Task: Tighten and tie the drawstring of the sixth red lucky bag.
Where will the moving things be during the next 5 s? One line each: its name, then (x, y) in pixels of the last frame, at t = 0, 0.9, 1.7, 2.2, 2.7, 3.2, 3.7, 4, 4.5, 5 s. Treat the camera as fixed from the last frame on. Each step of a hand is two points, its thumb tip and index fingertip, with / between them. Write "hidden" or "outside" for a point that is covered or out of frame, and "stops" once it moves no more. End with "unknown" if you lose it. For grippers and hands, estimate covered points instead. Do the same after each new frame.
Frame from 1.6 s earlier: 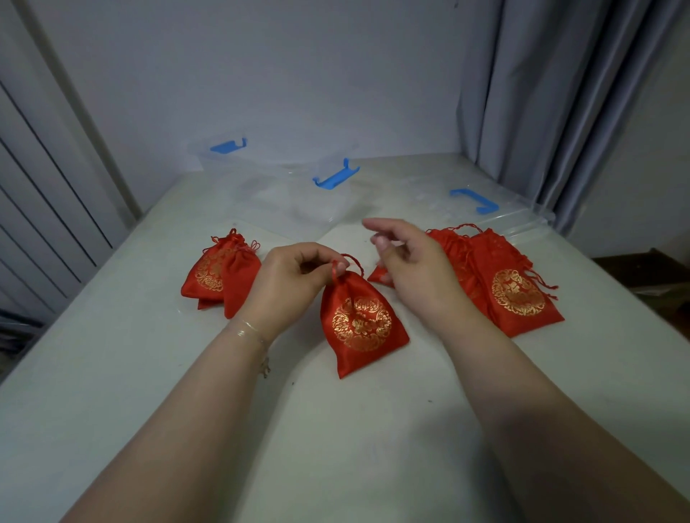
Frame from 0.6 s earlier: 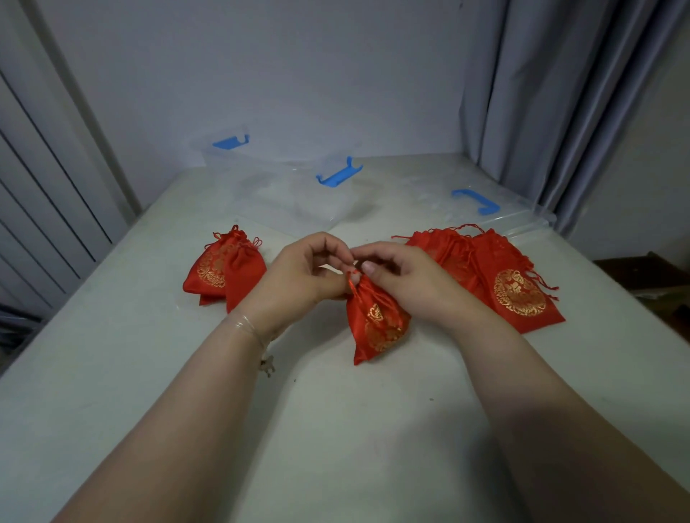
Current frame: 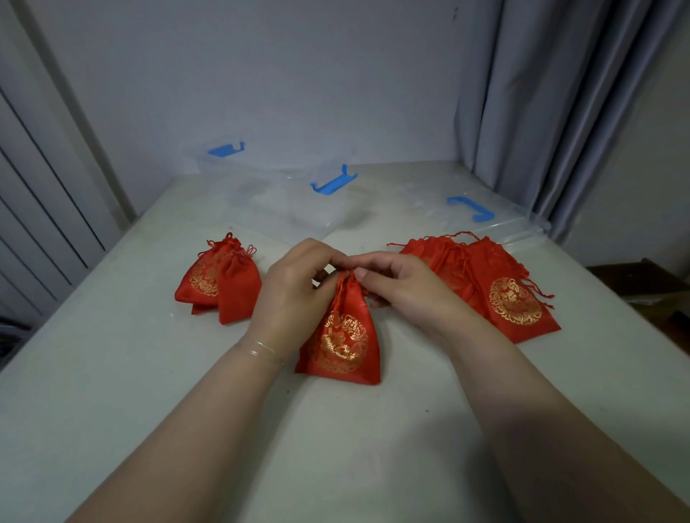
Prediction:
red drawstring bag with gold emblem: (342, 336) (339, 321) (319, 341) (324, 336) (324, 339) (325, 343) (335, 348) (329, 334) stops
left hand: (338, 271)/(349, 262) (333, 258)/(340, 261) (339, 277)/(325, 282) (331, 264)/(327, 269) (335, 262)/(330, 263) (353, 294)/(350, 287) (352, 295)/(353, 291) (343, 273)/(343, 274) (330, 272)/(331, 266) (342, 275)/(346, 267)
right hand: (353, 274)/(337, 262) (365, 286)/(364, 290) (345, 277)/(346, 286) (350, 269)/(350, 277) (346, 279)/(344, 287) (352, 272)/(359, 293) (345, 272)/(356, 284) (359, 264)/(359, 280) (339, 283)/(336, 282) (349, 275)/(340, 280)

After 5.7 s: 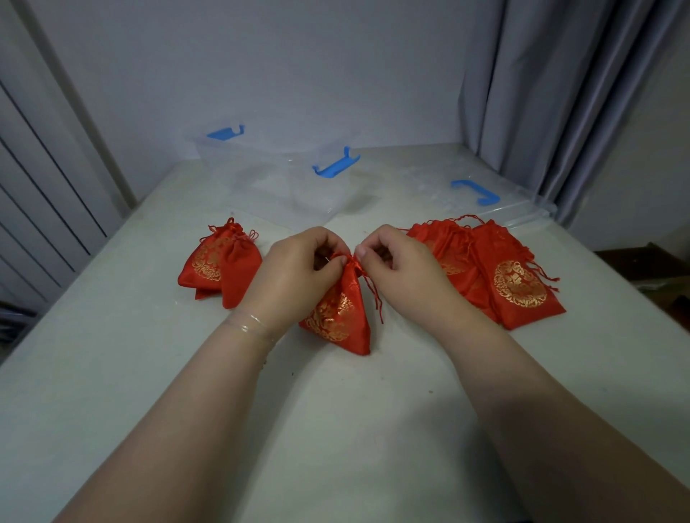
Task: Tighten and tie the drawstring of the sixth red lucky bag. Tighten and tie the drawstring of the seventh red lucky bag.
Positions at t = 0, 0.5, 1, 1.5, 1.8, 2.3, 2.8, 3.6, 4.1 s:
red drawstring bag with gold emblem: (341, 311) (344, 318) (345, 319) (346, 306) (350, 307) (264, 276) (236, 269) stops
red drawstring bag with gold emblem: hidden hidden hidden hidden hidden (401, 256) (351, 247) (345, 299) (355, 286)
left hand: (345, 256)/(350, 254) (359, 260)/(363, 258) (357, 259)/(365, 253) (344, 248)/(344, 253) (363, 258)/(356, 235) (245, 249)/(240, 227) (303, 221)/(357, 265) (301, 221)/(335, 235) (286, 216)/(314, 249)
right hand: (357, 249)/(358, 256) (367, 270)/(354, 264) (369, 269)/(366, 265) (373, 251)/(374, 248) (379, 237)/(378, 231) (389, 276)/(404, 243) (367, 246)/(353, 234) (368, 245)/(364, 250) (411, 219)/(409, 237)

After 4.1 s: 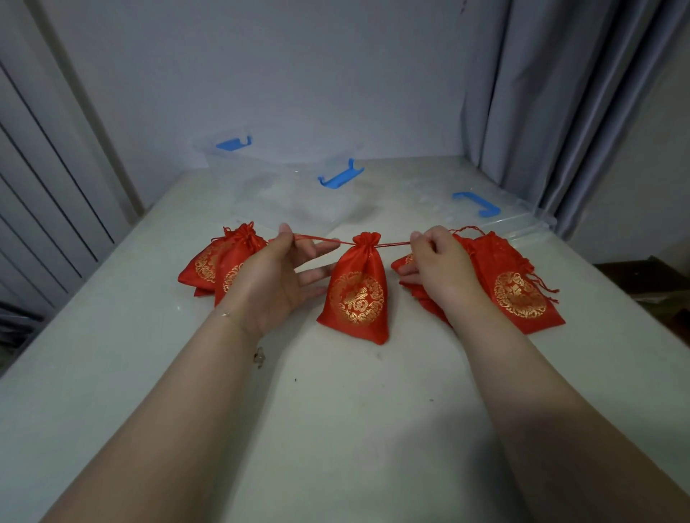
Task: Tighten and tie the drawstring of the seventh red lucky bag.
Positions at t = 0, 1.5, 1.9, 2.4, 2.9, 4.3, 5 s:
red drawstring bag with gold emblem: (358, 294) (356, 331) (356, 331) (354, 327) (361, 325) (358, 327) (345, 330)
left hand: (292, 226)/(318, 257) (356, 275)/(358, 282) (357, 268)/(363, 272) (346, 269)/(347, 264) (348, 282)/(346, 271) (365, 278)/(360, 287) (355, 273)/(349, 269)
right hand: (413, 230)/(411, 248) (364, 233)/(353, 263) (361, 267)/(352, 264) (383, 235)/(382, 251) (368, 268)/(356, 254) (381, 274)/(382, 274) (360, 269)/(356, 270)

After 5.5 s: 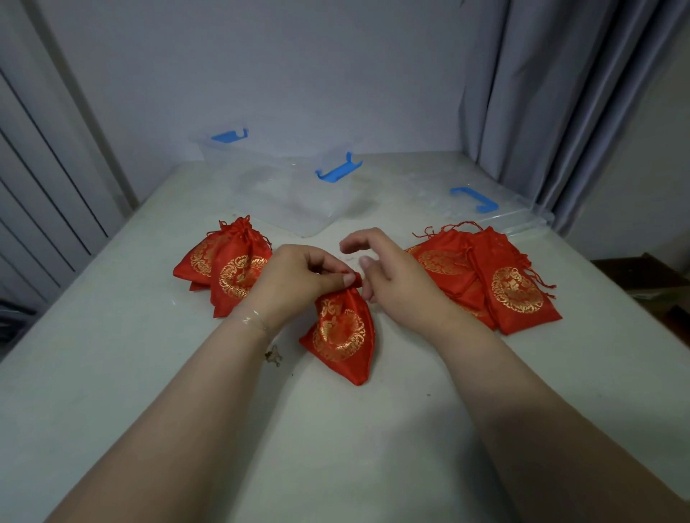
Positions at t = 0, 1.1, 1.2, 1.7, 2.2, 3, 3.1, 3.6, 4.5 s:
red drawstring bag with gold emblem: (343, 331) (347, 315) (344, 313) (357, 316) (355, 321) (352, 323) (353, 325) (358, 319) (270, 261)
left hand: (355, 279)/(354, 273) (349, 264)/(348, 257) (350, 260)/(347, 254) (347, 263)/(347, 258) (341, 271)/(348, 261) (357, 268)/(356, 265) (361, 266)/(357, 268) (344, 260)/(347, 261) (255, 251)/(234, 210)
right hand: (361, 258)/(342, 250) (357, 256)/(343, 256) (355, 258)/(352, 265) (354, 258)/(356, 262) (351, 262)/(352, 266) (365, 270)/(347, 262) (366, 274)/(354, 267) (374, 263)/(375, 266) (400, 245)/(395, 238)

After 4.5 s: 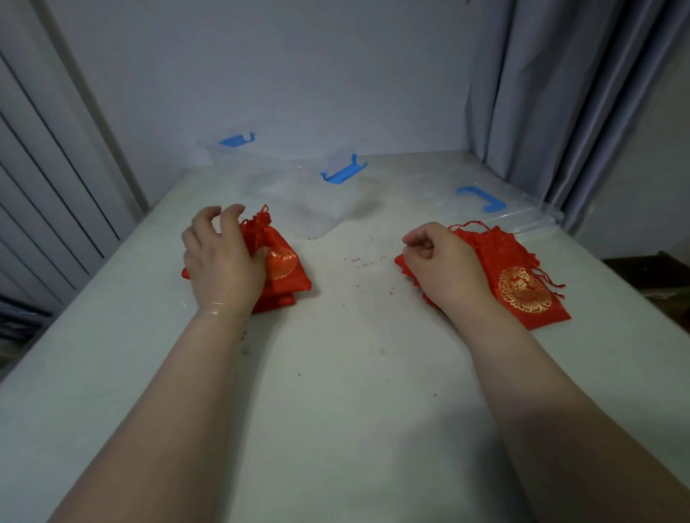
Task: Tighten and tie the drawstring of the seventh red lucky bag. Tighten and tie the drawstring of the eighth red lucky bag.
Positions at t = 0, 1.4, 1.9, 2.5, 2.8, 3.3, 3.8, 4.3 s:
red drawstring bag with gold emblem: (420, 274) (370, 260) (354, 269) (358, 307) (357, 310) (357, 309) (353, 307) (354, 304)
red drawstring bag with gold emblem: hidden (411, 282) (414, 258) (448, 257) stops
left hand: (262, 253)/(241, 213) (360, 261)/(368, 247) (322, 233)/(345, 253) (341, 241)/(358, 245) (336, 240)/(348, 241) (306, 227)/(335, 231) (290, 226)/(318, 226) (290, 223)/(316, 226)
right hand: (405, 245)/(401, 239) (380, 234)/(383, 242) (411, 214)/(413, 239) (372, 246)/(371, 258) (369, 250)/(372, 261) (371, 247)/(372, 260) (369, 249)/(373, 256) (375, 243)/(377, 237)

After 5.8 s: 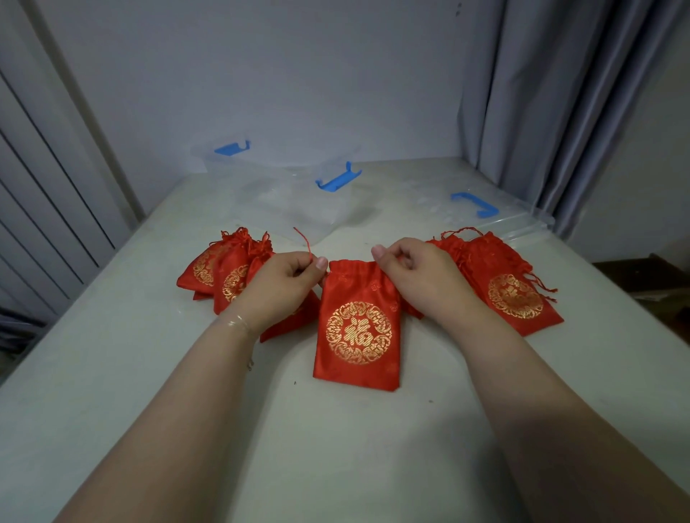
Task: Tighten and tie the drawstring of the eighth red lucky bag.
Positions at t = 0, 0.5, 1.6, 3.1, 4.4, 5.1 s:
red drawstring bag with gold emblem: (359, 326) (364, 303) (356, 347) (370, 330) (328, 322) (363, 338)
left hand: (325, 254)/(325, 284) (309, 243)/(318, 262) (359, 289)/(347, 295) (343, 279)/(341, 279) (352, 268)/(357, 266) (357, 272)/(358, 274)
right hand: (372, 246)/(381, 267) (382, 237)/(413, 258) (354, 252)/(342, 263) (350, 268)/(352, 273) (358, 277)/(355, 275) (373, 279)/(376, 283)

